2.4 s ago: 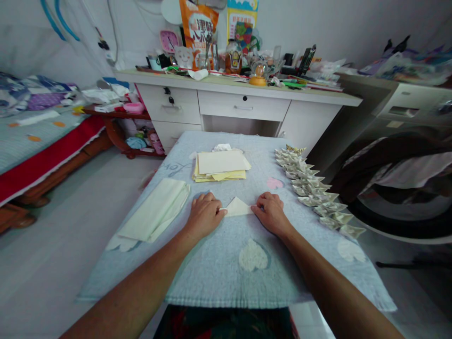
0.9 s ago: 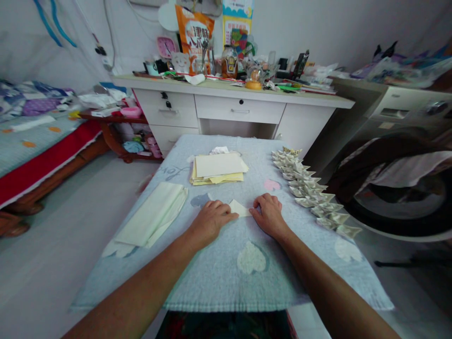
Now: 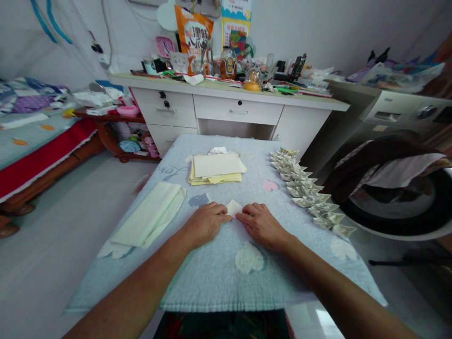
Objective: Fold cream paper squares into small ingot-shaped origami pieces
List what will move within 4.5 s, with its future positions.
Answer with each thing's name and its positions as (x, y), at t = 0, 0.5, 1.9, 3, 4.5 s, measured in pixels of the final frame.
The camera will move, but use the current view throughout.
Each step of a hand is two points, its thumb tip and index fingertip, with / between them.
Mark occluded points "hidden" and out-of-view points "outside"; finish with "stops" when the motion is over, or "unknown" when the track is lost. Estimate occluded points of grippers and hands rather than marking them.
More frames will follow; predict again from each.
left hand: (224, 221)/(234, 221) (220, 217)/(220, 218) (215, 216)/(218, 216) (227, 209)/(230, 209) (225, 206)/(222, 201)
right hand: (244, 223)/(235, 219) (232, 235)/(225, 217) (259, 232)/(254, 216) (247, 210)/(245, 201) (246, 207)/(248, 212)

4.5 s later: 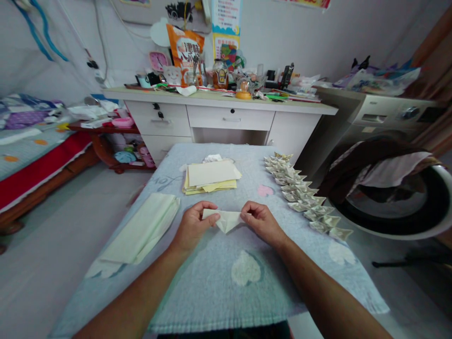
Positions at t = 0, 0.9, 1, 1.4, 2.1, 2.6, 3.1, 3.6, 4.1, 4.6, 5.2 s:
cream folded origami paper: (226, 220) (227, 232) (227, 232) (228, 230) (227, 232) (227, 235) (218, 221) (221, 223) (219, 216) stops
left hand: (219, 215)/(216, 210) (219, 214)/(217, 221) (218, 212)/(217, 220) (224, 218)/(221, 223) (226, 219)/(224, 222) (224, 217)/(222, 223) (205, 202)/(205, 206) (209, 204)/(208, 208) (213, 211)/(208, 208) (223, 221)/(223, 215) (224, 223)/(220, 214)
right hand: (241, 215)/(243, 220) (228, 230)/(232, 235) (228, 230)/(233, 235) (230, 229)/(234, 233) (228, 231)/(235, 237) (227, 229)/(234, 239) (234, 228)/(240, 238) (242, 230)/(241, 227) (221, 217)/(223, 219) stops

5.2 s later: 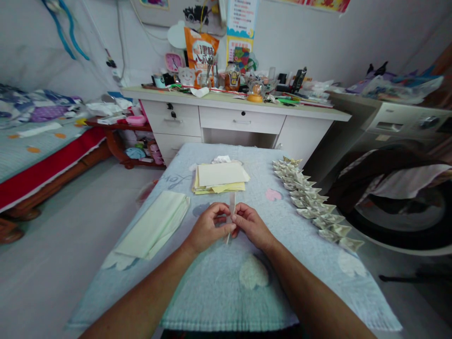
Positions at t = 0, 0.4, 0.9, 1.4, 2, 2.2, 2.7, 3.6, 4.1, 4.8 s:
cream folded origami paper: (232, 217) (232, 215) (235, 213) (236, 217) (238, 220) (238, 225) (237, 228) (235, 229) (233, 228) (230, 226)
left hand: (234, 225)/(230, 216) (233, 225)/(230, 216) (231, 228)/(232, 213) (231, 229)/(227, 198) (234, 231)/(235, 208) (227, 214)/(230, 204) (229, 215)/(232, 213) (227, 214)/(227, 213) (226, 212)/(224, 214) (224, 211)/(221, 216)

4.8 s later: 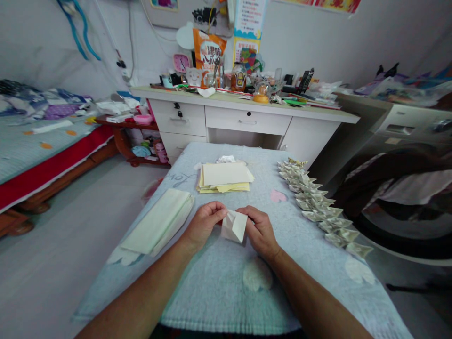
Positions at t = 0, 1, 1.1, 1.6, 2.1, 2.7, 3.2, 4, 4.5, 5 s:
cream folded origami paper: (234, 226) (231, 226) (231, 225) (228, 225) (227, 224) (232, 208) (233, 219) (231, 218) (229, 225) (229, 225)
left hand: (229, 211)/(226, 216) (227, 212)/(223, 216) (228, 212)/(224, 216) (228, 216)/(226, 213) (228, 215)/(228, 215) (231, 221)/(231, 207) (232, 215)/(236, 217) (230, 212)/(230, 211) (231, 214)/(230, 216) (229, 216)/(227, 218)
right hand: (243, 218)/(233, 219) (244, 218)/(233, 210) (243, 220)/(232, 213) (242, 222)/(235, 212) (239, 225)/(230, 224) (240, 216)/(237, 217) (236, 220)/(237, 224) (238, 217)/(239, 205) (234, 221)/(237, 217) (237, 218)/(237, 219)

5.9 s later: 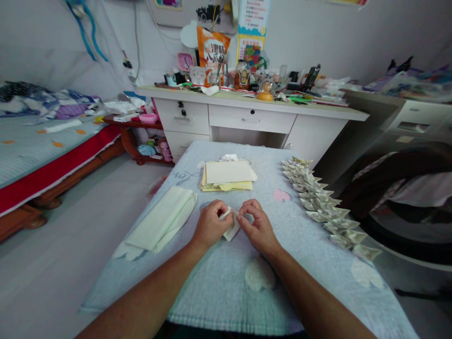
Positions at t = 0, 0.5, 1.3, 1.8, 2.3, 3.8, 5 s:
left hand: (229, 215)/(226, 218) (229, 214)/(229, 216) (232, 215)/(233, 217) (233, 217)/(235, 219) (235, 221)/(239, 219) (232, 211)/(230, 210) (233, 213)/(236, 209)

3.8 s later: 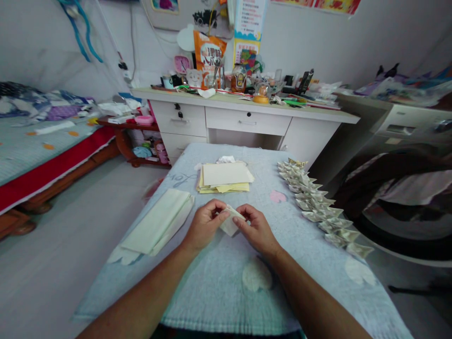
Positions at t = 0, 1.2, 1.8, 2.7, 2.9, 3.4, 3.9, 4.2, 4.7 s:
left hand: (229, 213)/(227, 211) (230, 214)/(233, 211) (229, 215)/(227, 213) (227, 216)/(225, 217) (228, 218)/(226, 218) (230, 218)/(228, 218) (235, 223)/(233, 218) (233, 221)/(232, 220) (233, 217)/(232, 216)
right hand: (235, 219)/(236, 217) (238, 219)/(235, 219) (234, 223)/(231, 220) (234, 229)/(224, 224) (233, 229)/(225, 227) (232, 232)/(226, 231) (238, 220)/(240, 220) (237, 221)/(237, 214) (237, 220)/(238, 224)

